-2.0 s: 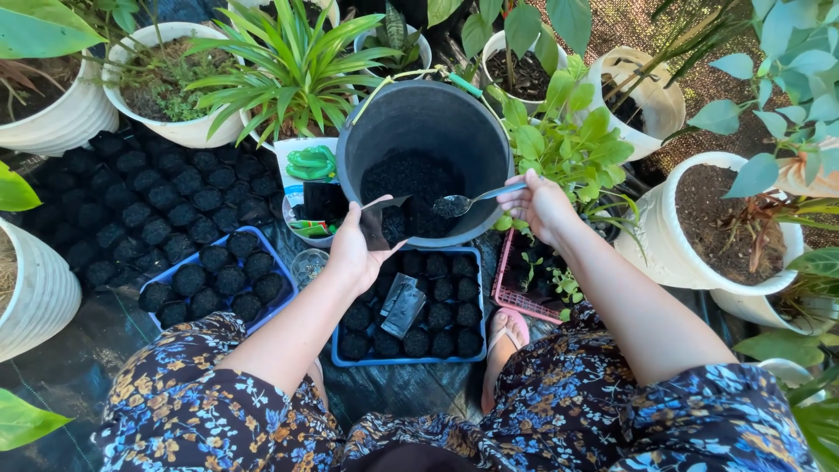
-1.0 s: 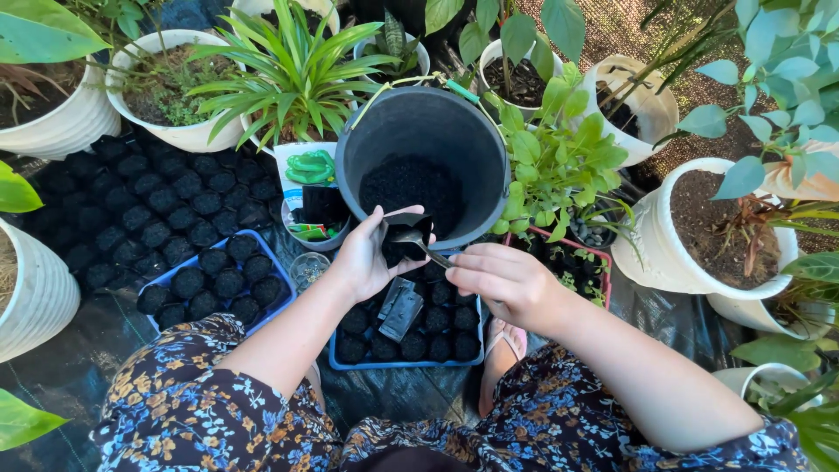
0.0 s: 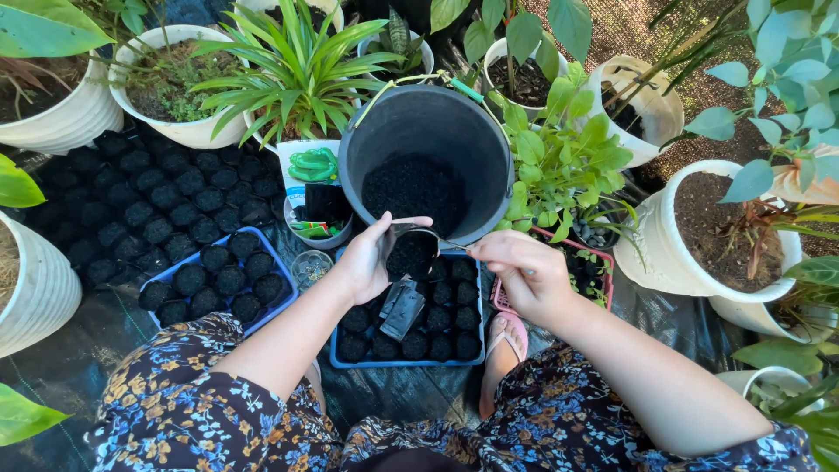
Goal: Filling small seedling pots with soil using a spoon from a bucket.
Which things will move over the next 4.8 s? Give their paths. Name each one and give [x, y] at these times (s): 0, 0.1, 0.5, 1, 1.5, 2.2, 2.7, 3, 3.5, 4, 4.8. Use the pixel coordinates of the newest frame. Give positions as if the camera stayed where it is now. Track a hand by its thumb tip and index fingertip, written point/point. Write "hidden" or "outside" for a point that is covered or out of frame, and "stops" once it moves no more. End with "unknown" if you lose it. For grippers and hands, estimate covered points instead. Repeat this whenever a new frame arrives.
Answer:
metal spoon: [442, 241] [442, 241] [441, 243] [436, 249] [441, 229] [427, 203] [433, 205] [453, 207] [475, 221] [473, 213] [473, 212]
small black seedling bag pot: [409, 252] [409, 250] [406, 247] [403, 246] [381, 237] [368, 230] [389, 232] [393, 236] [392, 237] [392, 239] [401, 228]
left hand: [389, 211]/[428, 217] [389, 211]/[427, 215] [386, 208]/[422, 212] [383, 209]/[420, 213] [350, 207]/[387, 204] [337, 196]/[373, 190] [362, 202]/[392, 194] [363, 206]/[394, 199] [366, 208]/[393, 201] [363, 210]/[389, 202] [371, 205]/[401, 199]
right hand: [490, 255]/[471, 253] [484, 261]/[467, 257] [493, 254]/[474, 255] [472, 274]/[456, 266] [486, 248]/[471, 252] [427, 199]/[420, 198] [438, 195]/[428, 204] [480, 188]/[462, 197] [503, 208]/[485, 212] [510, 198]/[491, 202] [548, 162]/[511, 184]

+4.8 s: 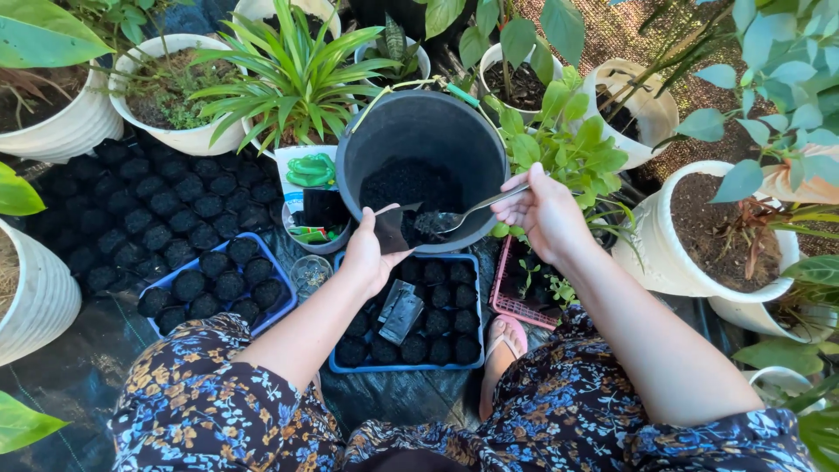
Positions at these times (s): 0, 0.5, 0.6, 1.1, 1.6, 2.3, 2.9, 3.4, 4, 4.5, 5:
metal spoon: [468, 211] [449, 231] [450, 235] [449, 246] [443, 241] [445, 199] [424, 178] [405, 198] [440, 195] [477, 206] [453, 220]
small black seedling bag pot: [397, 228] [415, 225] [417, 228] [417, 232] [408, 232] [389, 231] [375, 219] [373, 213] [378, 218] [393, 221] [395, 228]
left hand: [368, 206]/[397, 199] [388, 194]/[426, 192] [391, 193]/[429, 192] [389, 196]/[427, 195] [382, 199]/[419, 199] [352, 199]/[394, 206] [348, 181]/[385, 183] [348, 176]/[384, 177] [352, 184]/[387, 185] [366, 191]/[401, 190] [370, 195]/[403, 195]
right hand: [541, 161]/[505, 183] [483, 258]/[468, 246] [485, 272]/[466, 256] [484, 276]/[468, 264] [479, 276]/[460, 258] [509, 218]/[478, 211] [420, 172]/[415, 175] [401, 194]/[397, 198] [476, 170]/[459, 180] [523, 192]/[504, 196] [470, 208]/[458, 210]

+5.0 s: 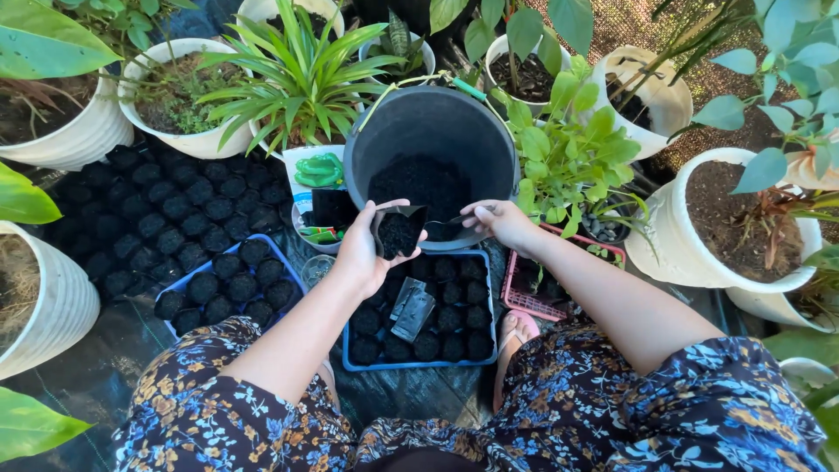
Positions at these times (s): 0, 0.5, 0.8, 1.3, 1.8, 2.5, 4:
metal spoon: [459, 220] [468, 221] [468, 223] [476, 194] [462, 208] [455, 231] [449, 229]
small black seedling bag pot: [399, 232] [397, 235] [396, 233] [384, 221] [420, 220] [414, 229] [410, 236]
left hand: [371, 199]/[405, 197] [370, 201]/[404, 198] [370, 202]/[401, 196] [359, 197]/[384, 187] [397, 191]/[416, 188] [396, 193]/[433, 193] [392, 197]/[429, 199]
right hand: [476, 207]/[464, 210] [500, 204]/[482, 209] [500, 202]/[483, 210] [539, 160]/[508, 170] [490, 206]/[479, 203] [493, 245]/[481, 245] [499, 236]/[482, 236]

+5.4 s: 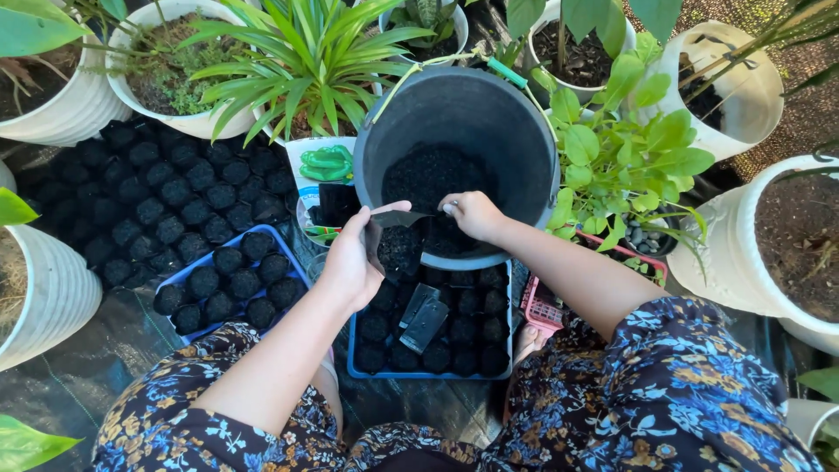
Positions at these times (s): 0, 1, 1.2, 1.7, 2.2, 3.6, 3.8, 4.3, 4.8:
metal spoon: [443, 212] [462, 215] [462, 214] [460, 206] [457, 213] [486, 216] [466, 248] [453, 328] [466, 319]
small black seedling bag pot: [393, 243] [396, 247] [396, 245] [396, 246] [401, 244] [409, 241] [421, 245] [438, 253] [429, 273]
left hand: [369, 201]/[402, 189] [365, 212]/[398, 201] [365, 211]/[397, 201] [367, 213]/[401, 203] [372, 212]/[405, 201] [376, 213]/[407, 202] [393, 211]/[410, 216] [411, 219]/[446, 221] [411, 230]/[447, 233]
right hand: [446, 206]/[441, 208] [484, 185]/[472, 197] [484, 189]/[471, 198] [462, 196]/[453, 197] [476, 187]/[462, 198] [558, 165]/[524, 181] [513, 252]/[489, 244] [475, 403]/[454, 361] [528, 355]/[505, 339]

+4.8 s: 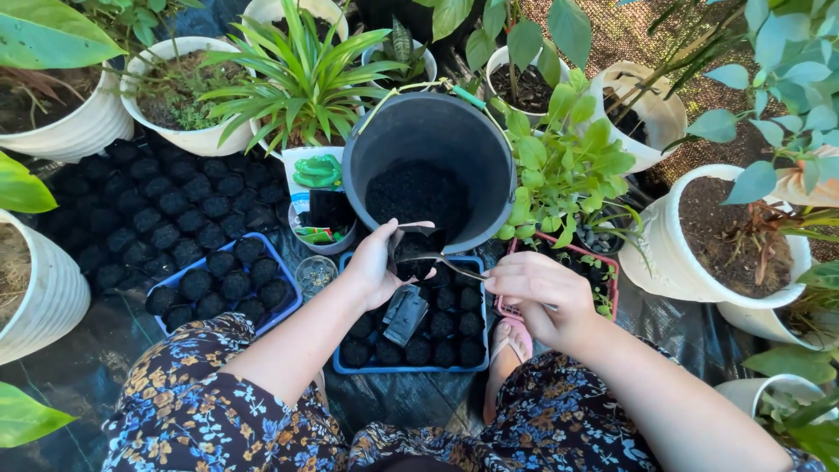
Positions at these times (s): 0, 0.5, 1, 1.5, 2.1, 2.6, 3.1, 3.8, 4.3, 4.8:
metal spoon: [450, 264] [451, 261] [447, 261] [446, 258] [446, 255] [428, 276] [448, 255] [438, 274] [450, 258] [441, 269]
left hand: [397, 215]/[429, 219] [402, 221]/[436, 226] [397, 221]/[430, 226] [404, 222]/[436, 229] [390, 215]/[426, 217] [385, 211]/[419, 209] [381, 205]/[411, 203] [384, 210]/[419, 211] [398, 215]/[433, 220] [400, 219]/[436, 226]
right hand: [502, 288]/[483, 281] [491, 275]/[475, 275] [498, 270]/[478, 271] [497, 266]/[478, 266] [481, 304]/[461, 289] [469, 326]/[443, 306] [482, 304]/[464, 288] [484, 302]/[464, 295] [493, 285]/[476, 278] [482, 294]/[462, 287]

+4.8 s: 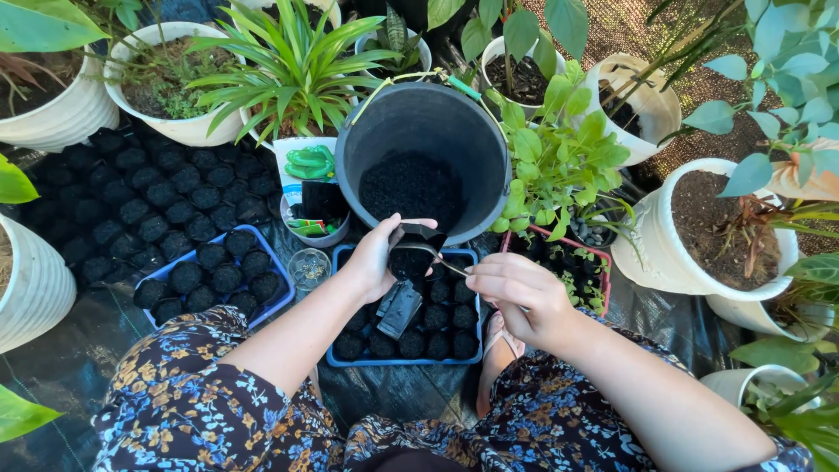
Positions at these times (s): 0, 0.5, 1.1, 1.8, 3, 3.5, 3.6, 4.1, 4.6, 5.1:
metal spoon: [443, 261] [440, 258] [461, 158] [409, 197] [427, 206] [447, 181] [459, 177] [449, 202] [451, 221] [455, 231]
small black seedling bag pot: [413, 257] [405, 245] [378, 229] [370, 217] [372, 223] [362, 207] [360, 207] [402, 216] [419, 212] [415, 223]
left hand: [400, 213]/[436, 219] [383, 209]/[417, 211] [351, 199]/[385, 193] [344, 184]/[378, 177] [345, 191]/[377, 183] [329, 176]/[352, 176] [326, 176]/[348, 177] [372, 189]/[398, 179] [393, 172]/[417, 182] [393, 188]/[429, 189]
right hand: [484, 286]/[464, 279] [479, 296]/[461, 285] [487, 148]/[474, 152] [409, 196]/[404, 195] [450, 178]/[435, 191] [495, 147]/[472, 159] [513, 137]/[487, 151] [490, 198]/[470, 199] [464, 263]/[456, 246] [484, 262]/[473, 252]

